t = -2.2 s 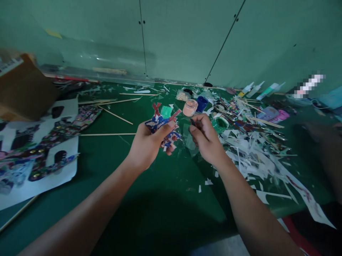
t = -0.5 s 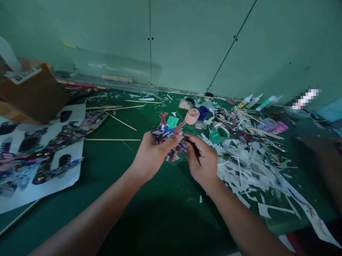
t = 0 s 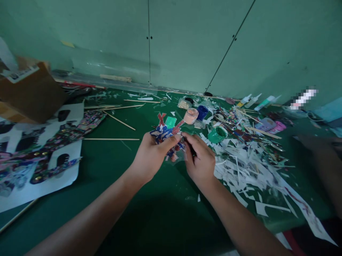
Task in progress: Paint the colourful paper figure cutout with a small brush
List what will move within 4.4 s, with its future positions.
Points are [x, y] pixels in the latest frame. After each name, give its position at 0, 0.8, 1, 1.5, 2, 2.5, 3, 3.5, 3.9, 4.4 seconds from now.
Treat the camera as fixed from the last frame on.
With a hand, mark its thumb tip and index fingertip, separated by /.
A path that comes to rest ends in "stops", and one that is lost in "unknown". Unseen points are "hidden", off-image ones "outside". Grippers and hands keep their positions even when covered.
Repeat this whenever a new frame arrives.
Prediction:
colourful paper figure cutout: [169, 136] [168, 137] [169, 136] [169, 135] [171, 137] [171, 137] [171, 137] [171, 137] [176, 144] [174, 147]
small clear plastic piece: [178, 154] [177, 156] [180, 154] [180, 152] [179, 156] [179, 156] [178, 156] [178, 156] [183, 158] [183, 160]
right hand: [186, 144]/[179, 133] [186, 143]/[177, 131] [187, 143]/[177, 131] [186, 138]/[185, 140] [186, 139]/[182, 141] [185, 139]/[184, 143] [184, 142]/[183, 143] [185, 139]/[182, 142] [188, 135]/[190, 144] [194, 133]/[190, 138]

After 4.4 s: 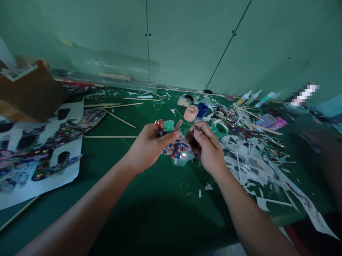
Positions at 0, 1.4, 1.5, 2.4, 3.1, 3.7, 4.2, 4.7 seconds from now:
small clear plastic piece: [183, 155] [175, 158] stops
left hand: [181, 134]/[171, 140] [181, 133]/[170, 145] [181, 134]/[170, 145] [181, 135]/[174, 143] [182, 134]/[176, 143] [184, 136]/[181, 142] [182, 136]/[180, 142] [181, 133]/[175, 142]
right hand: [194, 128]/[190, 133] [188, 134]/[185, 144] [187, 135]/[185, 145] [187, 136]/[184, 147] [186, 137]/[186, 149] [187, 138]/[186, 150] [187, 138]/[186, 150] [185, 139]/[181, 144]

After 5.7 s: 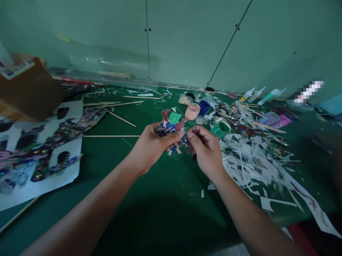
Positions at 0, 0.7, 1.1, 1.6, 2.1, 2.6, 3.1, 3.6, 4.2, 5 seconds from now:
colourful paper figure cutout: [172, 131] [173, 129] [175, 126] stops
left hand: [183, 133]/[181, 133] [183, 131]/[183, 138] [188, 139]/[187, 137] [185, 135]/[183, 138] [187, 138]/[186, 139] [187, 135]/[187, 139] [186, 136]/[187, 141] [188, 132]/[187, 136] [185, 133]/[183, 143] [184, 135]/[181, 144]
right hand: [189, 132]/[189, 140] [188, 137]/[184, 138] [190, 131]/[191, 139] [186, 140]/[182, 140] [186, 143]/[183, 140] [187, 144]/[183, 142] [187, 145]/[182, 139] [191, 134]/[186, 131] [190, 136]/[186, 146] [187, 138]/[186, 147]

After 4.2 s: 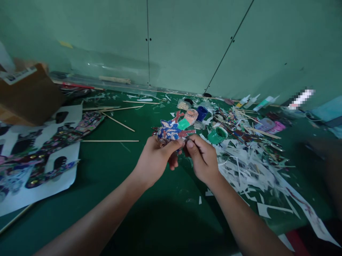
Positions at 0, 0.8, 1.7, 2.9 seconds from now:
left hand: [184, 139]/[182, 149] [183, 141]/[179, 151] [179, 139]/[178, 148] [184, 142]/[175, 155]

